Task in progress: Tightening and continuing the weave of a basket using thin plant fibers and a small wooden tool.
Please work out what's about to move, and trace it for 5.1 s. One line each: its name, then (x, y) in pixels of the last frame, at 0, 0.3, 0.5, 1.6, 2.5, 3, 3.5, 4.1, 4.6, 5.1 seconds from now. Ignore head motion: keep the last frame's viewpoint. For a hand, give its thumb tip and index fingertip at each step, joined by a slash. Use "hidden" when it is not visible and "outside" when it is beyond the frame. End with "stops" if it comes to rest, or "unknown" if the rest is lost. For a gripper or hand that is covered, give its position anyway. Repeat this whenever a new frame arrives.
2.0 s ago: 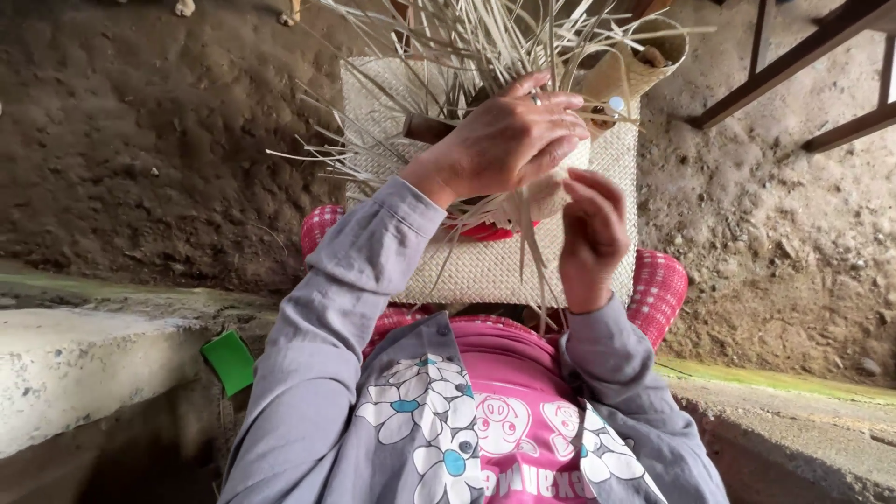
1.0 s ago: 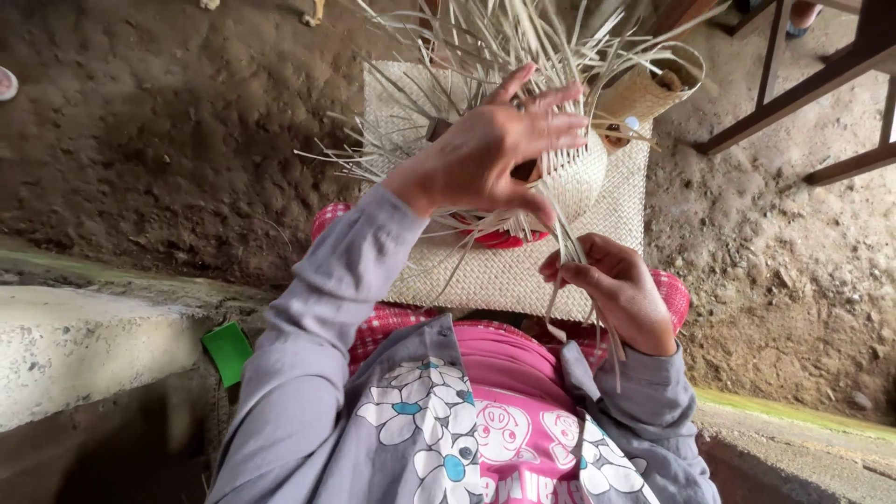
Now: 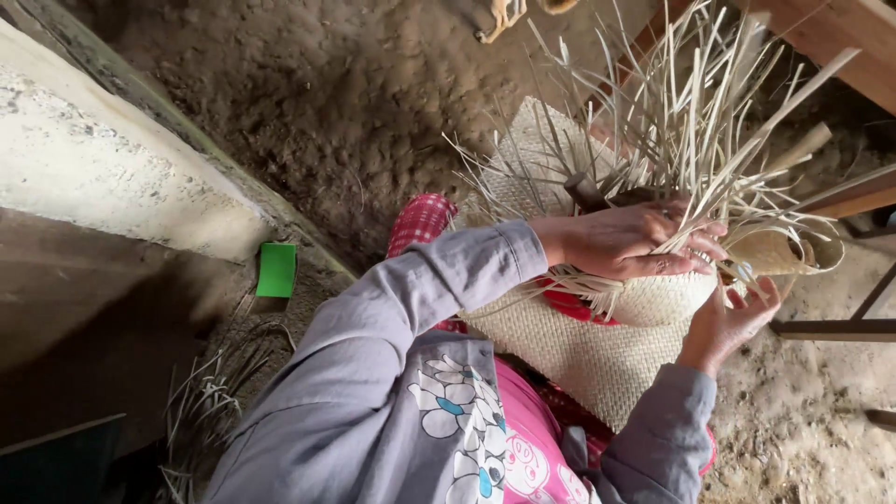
small brown bottle with white cap: (732, 273) (731, 273) (733, 274) (688, 322) (724, 315) (751, 289) (708, 297) (694, 308) (705, 317) (705, 317)
partly woven basket with loose fibers: (655, 269) (651, 270) (651, 267) (670, 264) (674, 262) (658, 262) (643, 262) (661, 257) (672, 261) (673, 262)
left hand: (688, 272)/(712, 272) (684, 281)/(706, 266) (701, 265)/(730, 259) (701, 234)/(720, 235) (703, 233)/(726, 235) (684, 236)/(713, 238) (692, 234)/(714, 236) (687, 232)/(714, 227) (692, 225)/(706, 232) (692, 229)/(718, 229)
right hand: (717, 276)/(759, 276) (712, 261)/(751, 263) (727, 253)/(750, 257) (641, 296)/(658, 299) (707, 377)/(693, 350) (753, 350)/(708, 310) (742, 367)/(708, 326) (711, 392)/(684, 344) (717, 392)/(682, 344) (706, 391)/(680, 342)

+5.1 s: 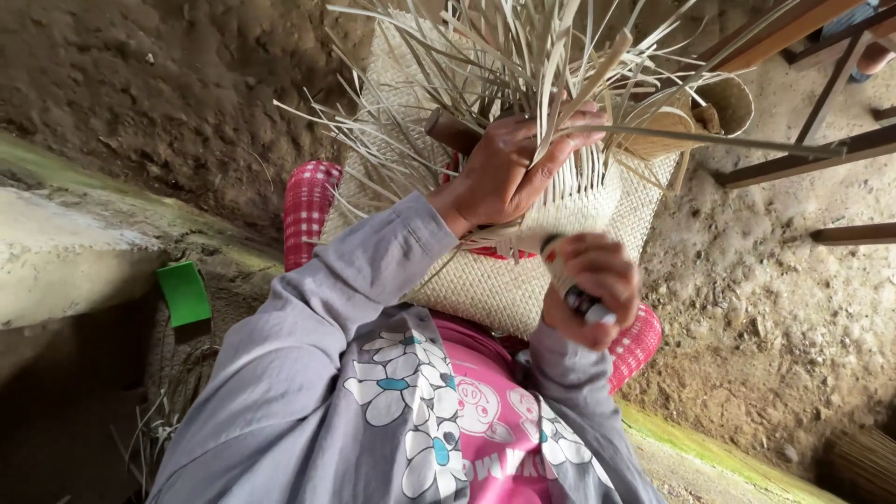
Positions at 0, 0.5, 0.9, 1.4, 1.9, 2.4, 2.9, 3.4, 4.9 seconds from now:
small brown bottle with white cap: (573, 279) (572, 276) (578, 251) (571, 265) (572, 266) (577, 254) (553, 279) (536, 283) (570, 273)
partly woven basket with loose fibers: (557, 193) (559, 194) (546, 195) (554, 194) (550, 197) (548, 193) (556, 194) (551, 192) (547, 211)
left hand: (567, 151)/(598, 141) (568, 147)/(599, 135) (572, 148)/(604, 139) (566, 145)/(598, 136) (567, 148)/(599, 146) (562, 147)/(594, 141) (561, 147)/(596, 142) (562, 147)/(595, 151) (489, 242)/(475, 240)
right hand: (611, 332)/(581, 281) (608, 314)/(578, 274) (624, 303)/(588, 251) (606, 314)/(573, 266) (604, 320)/(572, 265) (613, 302)/(577, 260) (580, 336)/(554, 285) (553, 343)/(531, 297) (544, 253)/(608, 221)

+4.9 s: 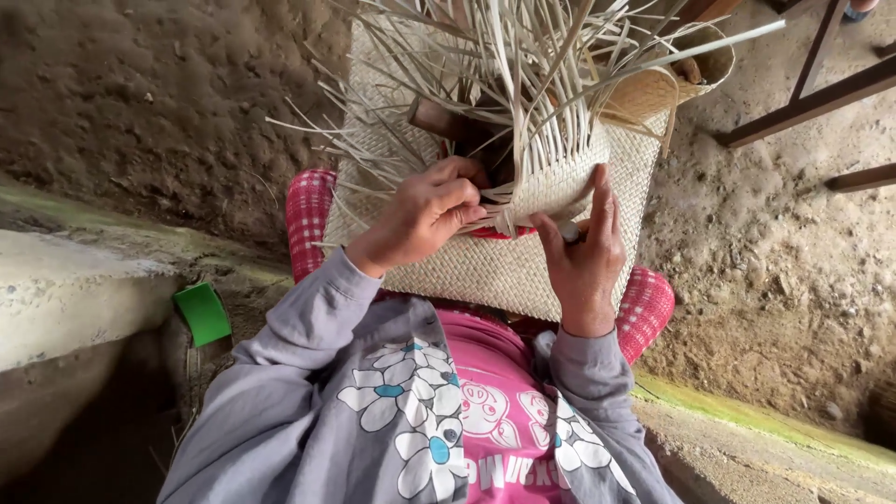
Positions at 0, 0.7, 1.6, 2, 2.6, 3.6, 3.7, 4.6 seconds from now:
small brown bottle with white cap: (571, 231) (614, 240) (631, 195) (633, 195) (631, 180) (641, 143) (640, 141) (643, 117)
partly woven basket with loose fibers: (539, 171) (543, 150) stops
left hand: (485, 209)/(471, 210) (603, 192)/(618, 187) (594, 106)/(591, 111) (593, 99)/(587, 105) (597, 97)/(586, 107) (594, 101)/(586, 108) (590, 102)/(584, 107) (595, 118)/(571, 129)
right hand: (542, 215)/(602, 174) (663, 262)/(628, 231) (701, 196)/(650, 190) (703, 175)/(654, 181) (699, 173)/(649, 175) (708, 126)/(651, 130) (708, 125)/(653, 127) (715, 89)/(658, 99)

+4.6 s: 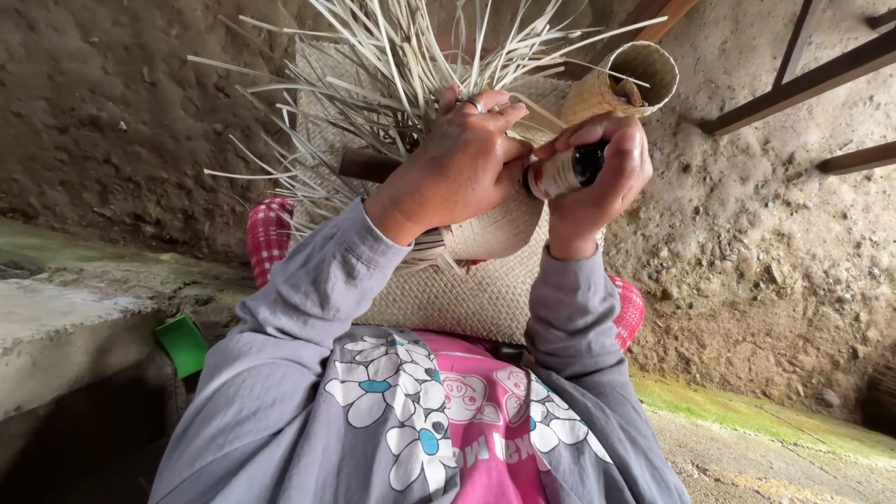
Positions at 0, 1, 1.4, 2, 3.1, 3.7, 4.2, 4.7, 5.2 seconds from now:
small brown bottle with white cap: (563, 172) (559, 196) (547, 229) (534, 220) (556, 189) (566, 190) (542, 214) (528, 225) (532, 217)
left hand: (527, 163)/(507, 173) (525, 157)/(502, 177) (516, 154)/(492, 183) (511, 151)/(489, 180) (512, 156)/(496, 177) (516, 151)/(494, 175) stops
right hand: (628, 147)/(579, 152) (623, 184)/(574, 180) (603, 227)/(561, 216) (588, 222)/(548, 209) (620, 174)/(573, 172) (618, 171)/(578, 170) (603, 211)/(559, 202) (581, 230)/(543, 212) (590, 218)/(547, 201)

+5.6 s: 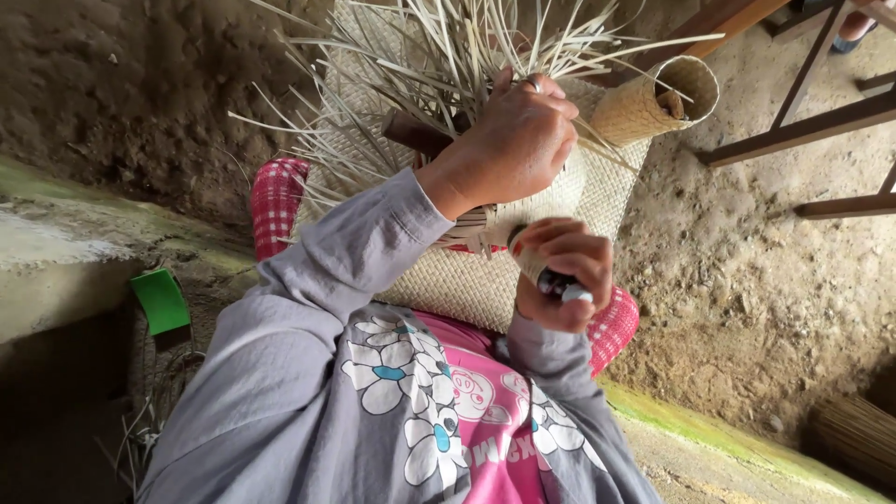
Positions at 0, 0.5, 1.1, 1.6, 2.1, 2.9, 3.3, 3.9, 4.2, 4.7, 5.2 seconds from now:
small brown bottle with white cap: (546, 270) (541, 270) (545, 263) (538, 275) (526, 275) (584, 241) (627, 200) (652, 171) (649, 124) (647, 109) (591, 226)
left hand: (570, 140)/(543, 165) (573, 132)/(548, 159) (573, 128)/(556, 150) (576, 128)/(553, 157) (577, 128)/(561, 148) (578, 132)/(553, 158) (572, 139)/(555, 160) (564, 136)/(559, 145) (559, 133)/(605, 67) (561, 125)/(615, 57) (520, 133)/(547, 100)
right hand: (586, 303)/(550, 263) (584, 304)/(552, 274) (591, 296)/(555, 263) (572, 314)/(544, 280) (557, 317)/(530, 281) (625, 284)/(586, 246) (671, 216)/(625, 198) (696, 143)/(639, 153) (671, 84)/(628, 100) (677, 82)/(627, 86) (615, 213)/(587, 209)

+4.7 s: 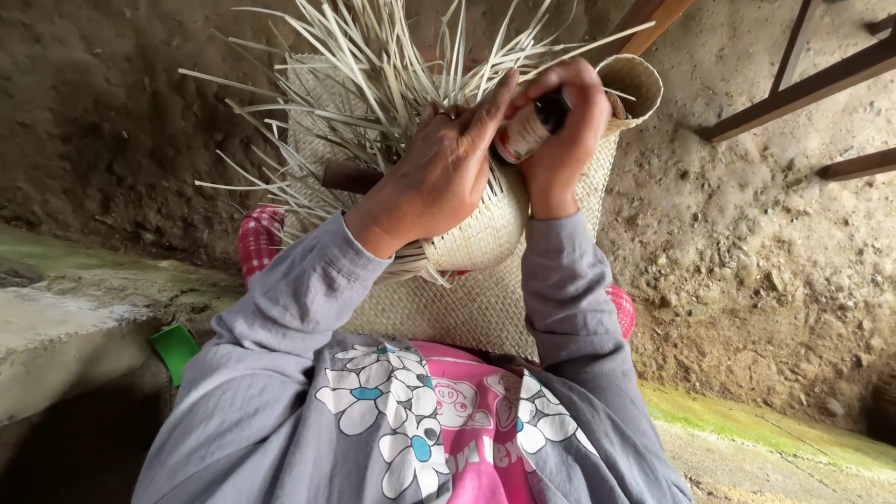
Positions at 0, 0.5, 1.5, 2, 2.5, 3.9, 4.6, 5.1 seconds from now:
small brown bottle with white cap: (531, 129) (546, 228) (524, 273) stops
partly woven basket with loose fibers: (466, 210) (451, 228) (452, 250) (439, 246) (446, 235) (460, 216) (441, 222) (459, 221)
left hand: (487, 144)/(513, 74) (428, 165)/(438, 133) (448, 199)/(445, 203) (418, 248)/(422, 241) (422, 251)/(426, 248) (433, 318)/(462, 280) (441, 246)/(426, 252) (447, 244)/(420, 251)
right hand: (586, 86)/(542, 97) (571, 218)/(544, 217) (449, 251)/(449, 238) (440, 256)/(421, 249) (432, 229)/(431, 235) (453, 351)/(449, 338) (437, 230)/(439, 232) (471, 291)/(462, 294)

